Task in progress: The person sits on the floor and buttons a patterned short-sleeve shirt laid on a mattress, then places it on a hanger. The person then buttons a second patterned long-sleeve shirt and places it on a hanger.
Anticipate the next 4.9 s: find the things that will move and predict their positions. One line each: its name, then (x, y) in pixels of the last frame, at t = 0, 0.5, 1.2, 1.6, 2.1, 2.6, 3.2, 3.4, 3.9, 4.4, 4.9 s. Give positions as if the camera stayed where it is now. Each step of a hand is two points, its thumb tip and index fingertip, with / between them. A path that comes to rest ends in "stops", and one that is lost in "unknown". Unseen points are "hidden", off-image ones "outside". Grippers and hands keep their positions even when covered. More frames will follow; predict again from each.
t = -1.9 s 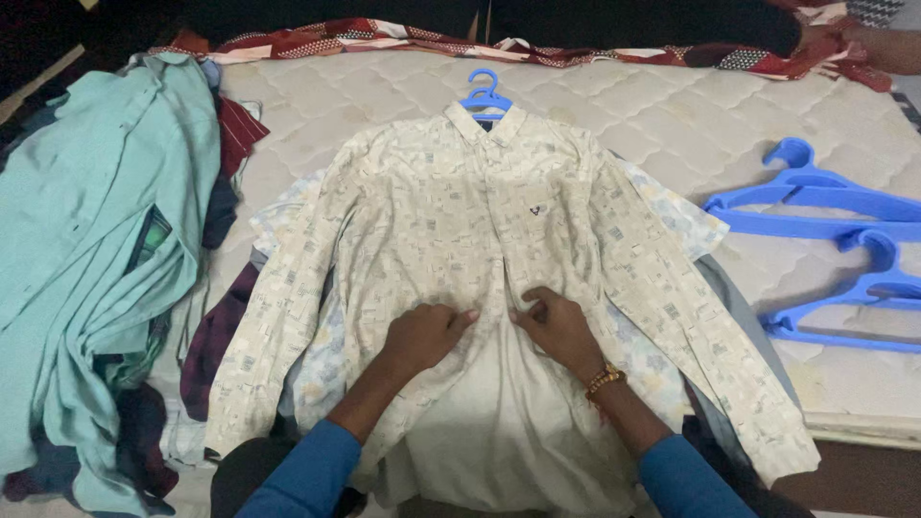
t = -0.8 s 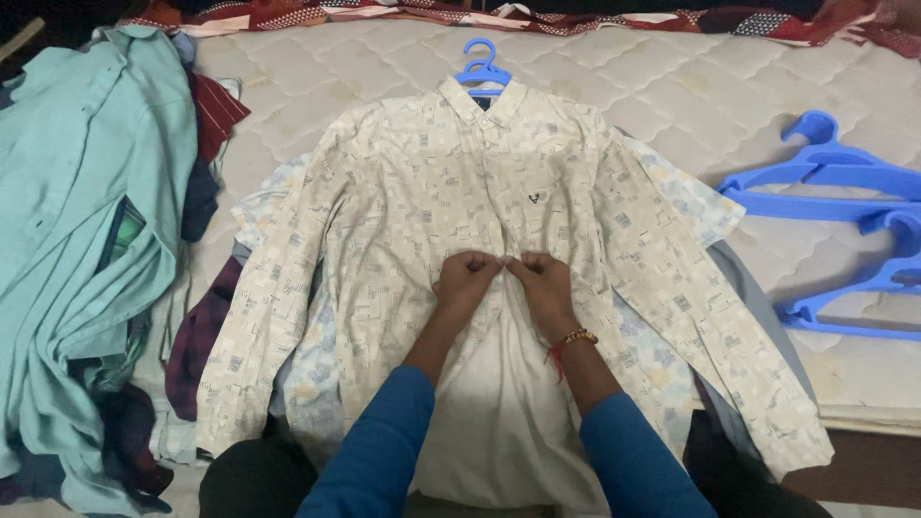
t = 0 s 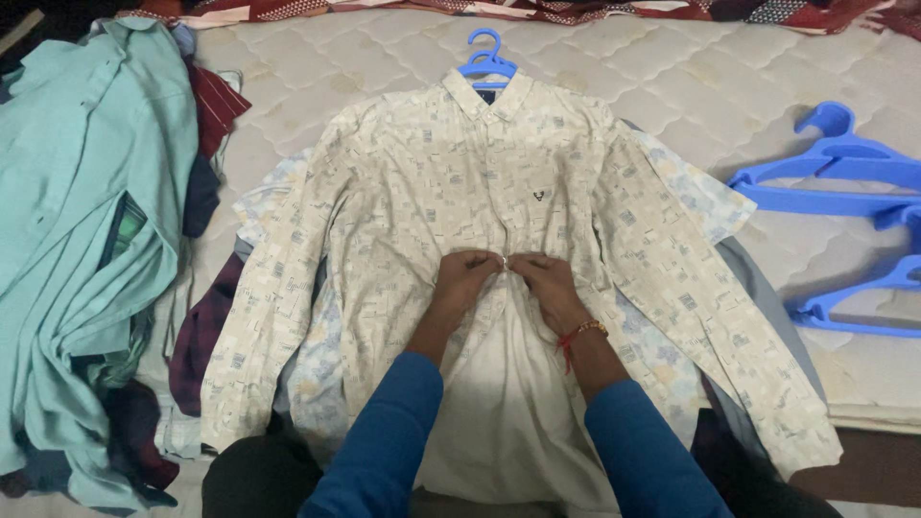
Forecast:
left hand: (499, 262)/(501, 262) (499, 263)/(493, 264) (495, 262)/(496, 263) (497, 264)/(496, 264) (503, 268)/(496, 265) (492, 264)/(485, 255) (506, 316)/(505, 317) (512, 319)/(508, 317) (510, 309)/(508, 309) (506, 317)/(509, 313) (510, 307)/(504, 314)
right hand: (513, 264)/(508, 261) (504, 269)/(505, 267) (512, 270)/(509, 262) (513, 262)/(509, 263) (515, 262)/(509, 263) (521, 263)/(515, 260) (532, 309)/(543, 306) (523, 306)/(530, 308) (528, 309)/(520, 307) (519, 312)/(520, 313) (512, 319)/(513, 318)

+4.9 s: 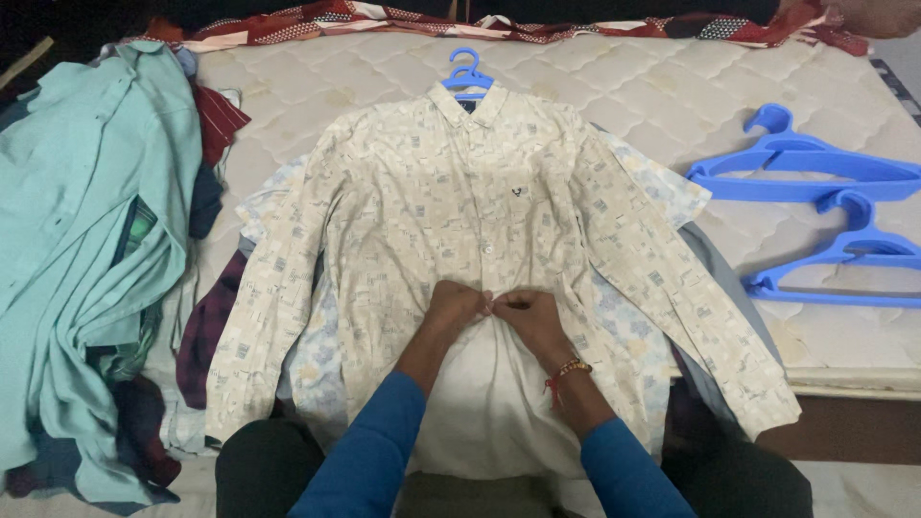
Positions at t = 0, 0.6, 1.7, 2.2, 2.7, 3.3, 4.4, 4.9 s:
left hand: (492, 297)/(487, 304) (488, 297)/(481, 294) (466, 327)/(465, 322) (444, 317)/(445, 302) (454, 314)/(463, 333) (490, 347)/(479, 334) (483, 346)/(471, 339) (485, 343)/(477, 341)
right hand: (494, 307)/(495, 307) (502, 299)/(499, 308) (513, 334)/(514, 324) (512, 335)/(518, 331) (521, 336)/(526, 322) (520, 347)/(530, 343) (519, 353)/(518, 353) (516, 351)/(520, 351)

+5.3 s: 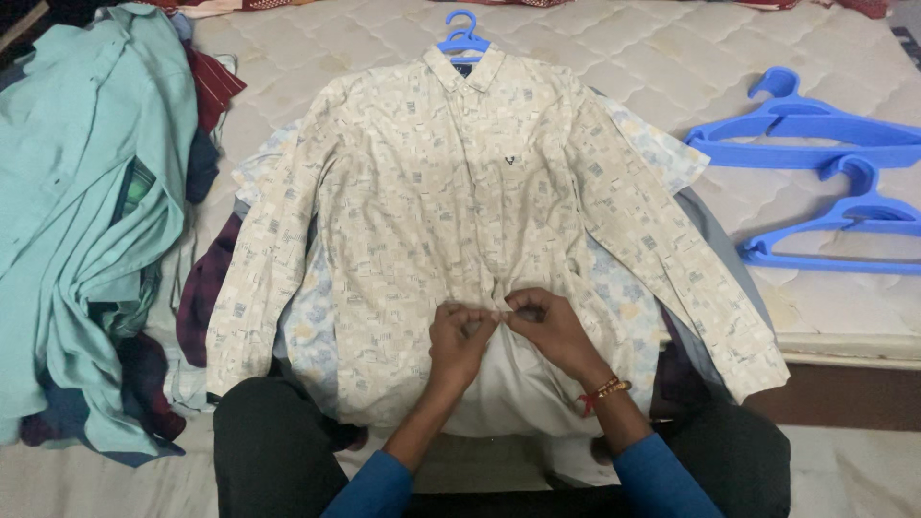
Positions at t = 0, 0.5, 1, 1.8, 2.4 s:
left hand: (497, 315)/(492, 319) (490, 317)/(490, 315) (494, 319)/(493, 319) (490, 315)/(481, 319) (398, 319)/(385, 313)
right hand: (505, 317)/(506, 306) (506, 314)/(504, 305) (509, 314)/(501, 312) (501, 316)/(495, 315) (566, 304)/(583, 306)

